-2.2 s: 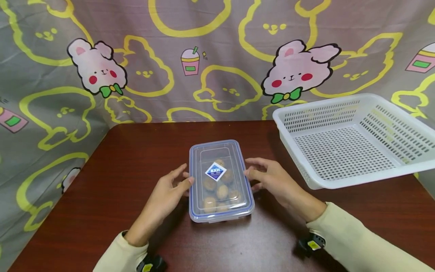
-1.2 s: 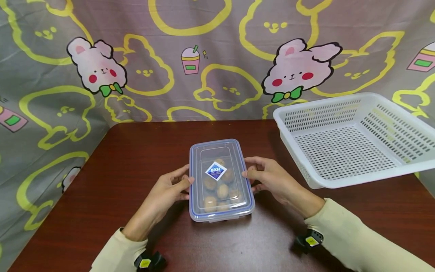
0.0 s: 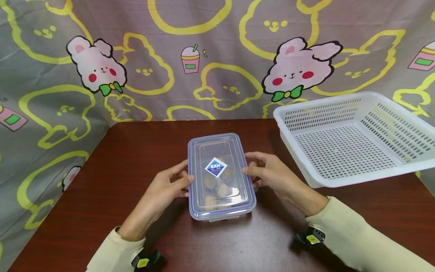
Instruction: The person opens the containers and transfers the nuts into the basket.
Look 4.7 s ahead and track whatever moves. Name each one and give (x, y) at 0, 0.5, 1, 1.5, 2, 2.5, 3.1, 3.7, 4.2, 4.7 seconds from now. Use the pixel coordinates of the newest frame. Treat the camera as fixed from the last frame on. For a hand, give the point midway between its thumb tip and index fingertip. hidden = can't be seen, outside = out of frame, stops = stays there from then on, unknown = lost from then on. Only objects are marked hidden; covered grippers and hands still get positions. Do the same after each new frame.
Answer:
clear plastic lid with blue seal: (220, 175) (219, 170) (218, 166) (216, 159) (212, 150) (213, 155) (216, 165) (212, 165) (197, 160) (171, 159)
left hand: (192, 169) (190, 165) (190, 164) (187, 162) (184, 164) (182, 165) (185, 166) (178, 161) (163, 152) (141, 152)
right hand: (242, 162) (243, 159) (242, 156) (243, 158) (244, 151) (242, 151) (243, 152) (240, 153) (229, 144) (202, 147)

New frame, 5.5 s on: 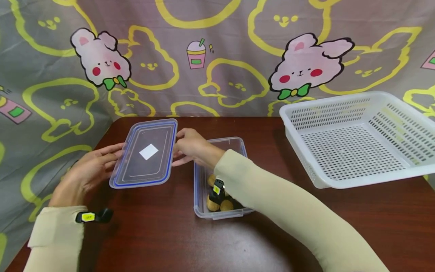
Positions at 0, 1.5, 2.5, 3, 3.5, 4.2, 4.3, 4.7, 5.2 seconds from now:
left hand: (126, 146) (127, 149) (131, 142) (172, 151) (198, 172) (205, 186) stops
right hand: (173, 143) (168, 151) (167, 144) (197, 141) (218, 160) (215, 185) (214, 187) (208, 191) (205, 194)

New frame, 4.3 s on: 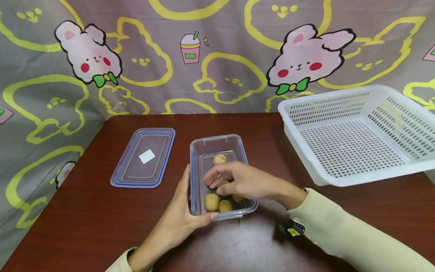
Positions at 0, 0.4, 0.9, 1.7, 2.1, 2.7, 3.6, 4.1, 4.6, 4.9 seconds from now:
large light tan walnut: (211, 202) (211, 202) (206, 203) (205, 205) (203, 205) (203, 204) (210, 194) (235, 158) (277, 114) (295, 101)
right hand: (211, 188) (206, 192) (202, 195) (203, 199) (203, 202) (202, 206) (207, 195) (232, 158) (276, 109) (296, 96)

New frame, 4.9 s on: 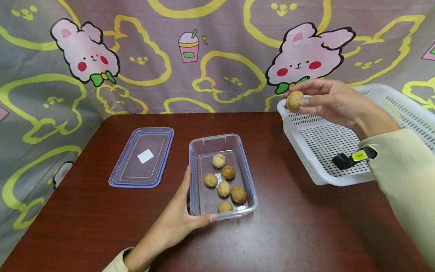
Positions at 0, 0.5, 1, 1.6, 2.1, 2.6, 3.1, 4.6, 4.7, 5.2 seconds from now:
large light tan walnut: (295, 100) (304, 101) (302, 117) (304, 130) stops
right hand: (296, 95) (304, 96) (300, 115) (299, 130) (303, 126) (304, 105) (259, 117) (210, 172) (209, 173) (205, 178)

